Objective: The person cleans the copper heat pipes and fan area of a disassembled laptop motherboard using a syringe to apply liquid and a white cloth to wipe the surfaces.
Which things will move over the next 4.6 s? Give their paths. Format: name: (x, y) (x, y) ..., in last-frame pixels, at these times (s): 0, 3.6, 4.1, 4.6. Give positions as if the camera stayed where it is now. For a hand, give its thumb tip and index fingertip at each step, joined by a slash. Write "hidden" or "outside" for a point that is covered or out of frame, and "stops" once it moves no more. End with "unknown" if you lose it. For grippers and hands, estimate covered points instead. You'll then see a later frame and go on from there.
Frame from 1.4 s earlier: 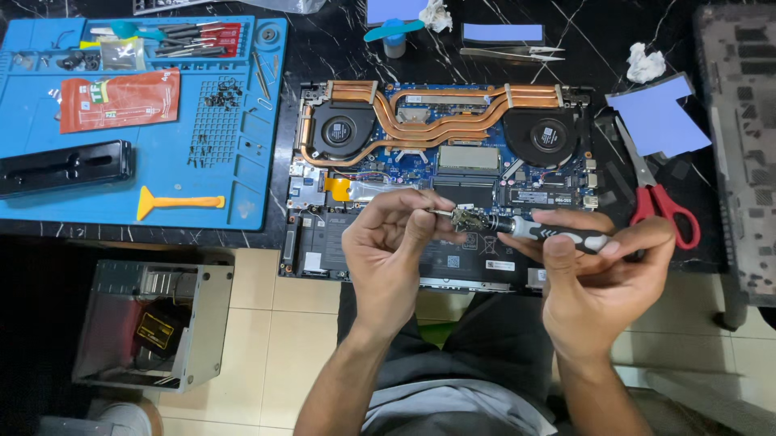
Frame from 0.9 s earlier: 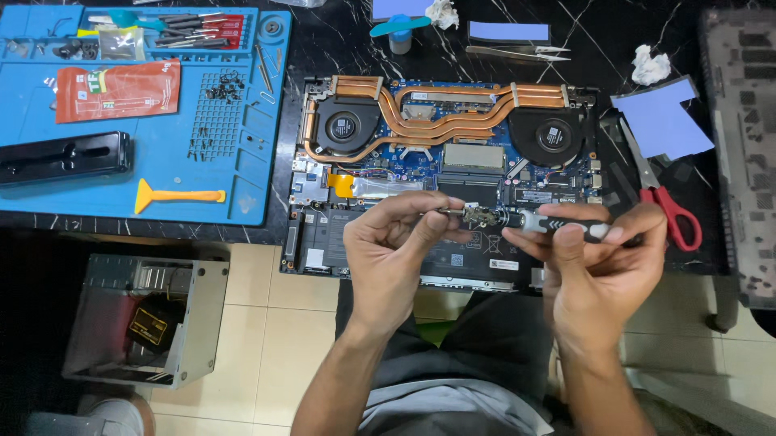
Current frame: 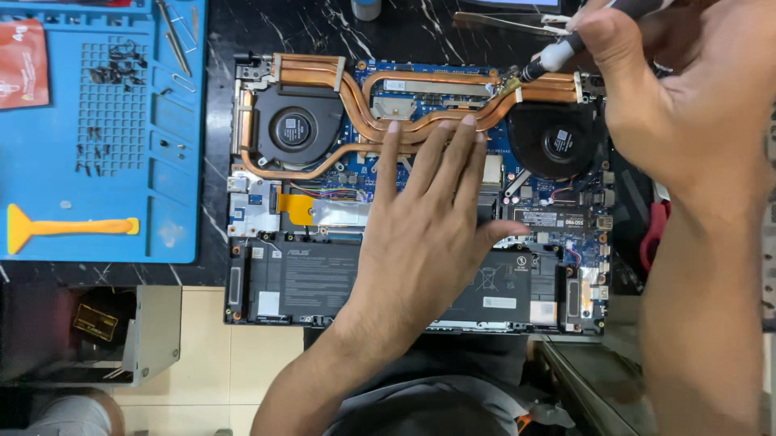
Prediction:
grey and black precision screwdriver: (570, 46) hidden (527, 34) (536, 30)

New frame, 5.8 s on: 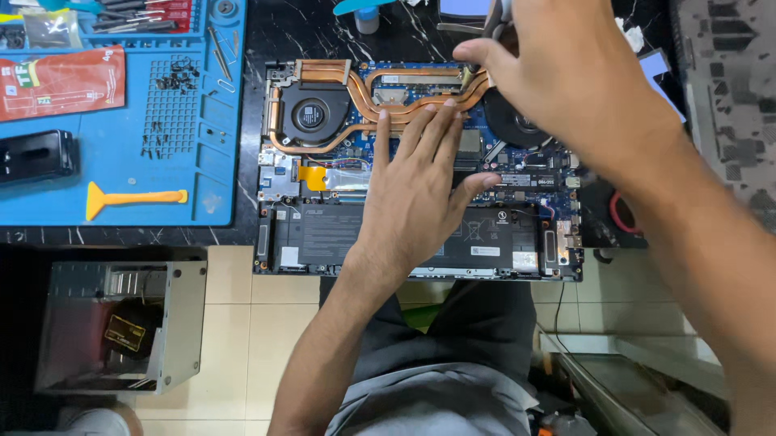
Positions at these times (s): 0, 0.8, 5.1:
grey and black precision screwdriver: (493, 19) (590, 195) (384, 43)
crumpled white tissue: (632, 36) (632, 36) (452, 53)
left hand: (495, 178)/(457, 115) (594, 170)/(595, 139) (412, 27)/(410, 43)
right hand: (470, 42)/(498, 41) (597, 204)/(620, 210) (462, 64)/(461, 59)

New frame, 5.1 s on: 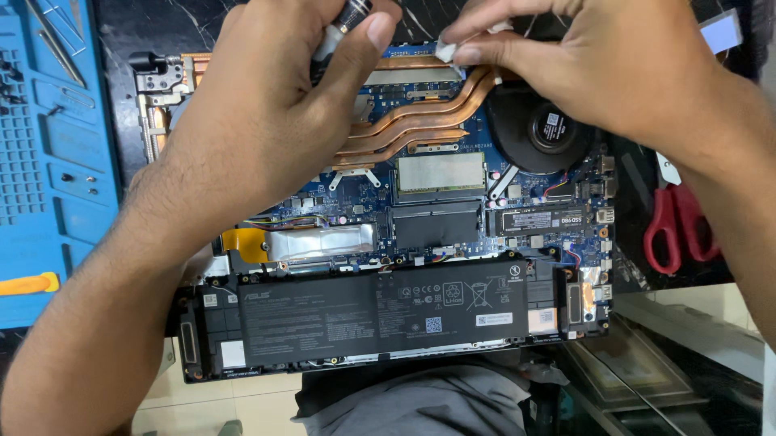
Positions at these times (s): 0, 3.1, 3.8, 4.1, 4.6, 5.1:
grey and black precision screwdriver: (330, 42) hidden (356, 55) (360, 59) (352, 52) (344, 44)
crumpled white tissue: (451, 51) (554, 30) (525, 60) (515, 68) (510, 48) (469, 53)
right hand: (458, 46)/(455, 37) (560, 12)/(550, 1) (535, 92)/(511, 33) (521, 95)/(502, 33) (488, 55)/(485, 32) (513, 54)/(497, 56)

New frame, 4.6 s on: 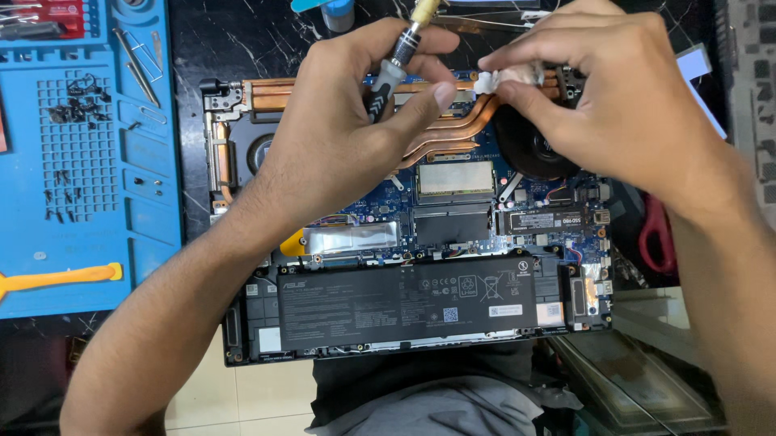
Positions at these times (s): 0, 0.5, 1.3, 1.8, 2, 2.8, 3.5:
crumpled white tissue: (509, 78) (474, 83) hidden hidden hidden (497, 70) (531, 14)
right hand: (492, 83)/(488, 66) (512, 83)/(499, 85) (488, 88)/(489, 81) (485, 91)/(495, 78) (482, 92)/(496, 75) (491, 62)/(501, 62) (477, 85)/(479, 84)

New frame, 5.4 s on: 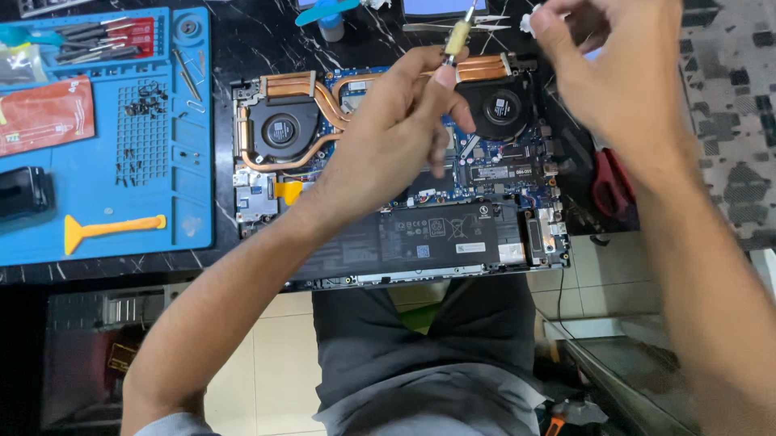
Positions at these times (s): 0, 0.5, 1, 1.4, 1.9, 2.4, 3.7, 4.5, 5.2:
grey and black precision screwdriver: (441, 82) (473, 161) (488, 179) (483, 192) (489, 179) (494, 171) (491, 171) (490, 176) (480, 173)
left hand: (452, 71)/(463, 83) (495, 155)/(449, 126) (448, 172)/(428, 159) (418, 179)/(424, 169) (426, 176)/(422, 161) (408, 174)/(424, 162) (353, 157)/(361, 155) (372, 172)/(380, 170) (368, 163)/(383, 155)
right hand: (521, 28)/(516, 42) (481, 198)/(481, 141) (523, 199)/(501, 183) (518, 202)/(494, 191) (519, 190)/(504, 171) (523, 182)/(510, 160) (523, 177)/(517, 160) (518, 182)/(512, 167) (495, 185)/(499, 163)

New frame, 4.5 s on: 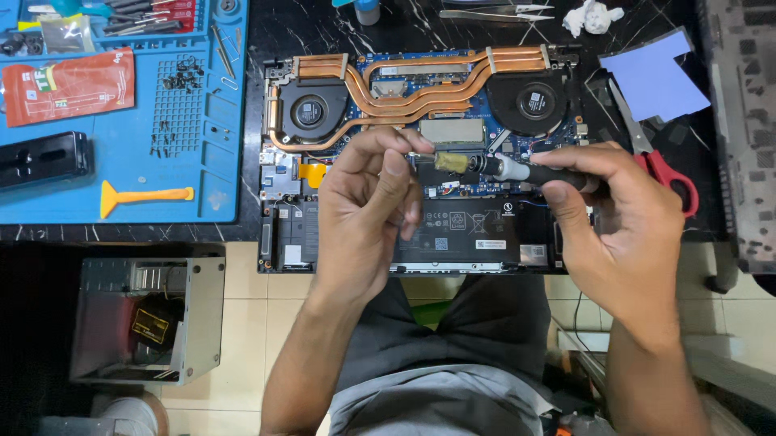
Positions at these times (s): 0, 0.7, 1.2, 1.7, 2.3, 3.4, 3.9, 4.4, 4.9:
grey and black precision screwdriver: (519, 171) (509, 166) (596, 17) outside (508, 2) outside outside outside (500, 9)
left hand: (398, 157)/(406, 156) (394, 147)/(411, 141) (396, 92)/(375, 123) (392, 47)/(415, 57) (422, 115)/(380, 77) (430, 132)/(414, 95) (395, 59)/(387, 32) (390, 48)/(391, 28) (400, 60)/(403, 56)
right hand: (548, 179)/(544, 163) (524, 180)/(530, 158) outside/(639, 7) outside outside (467, 6)/outside (426, 7)/outside unknown

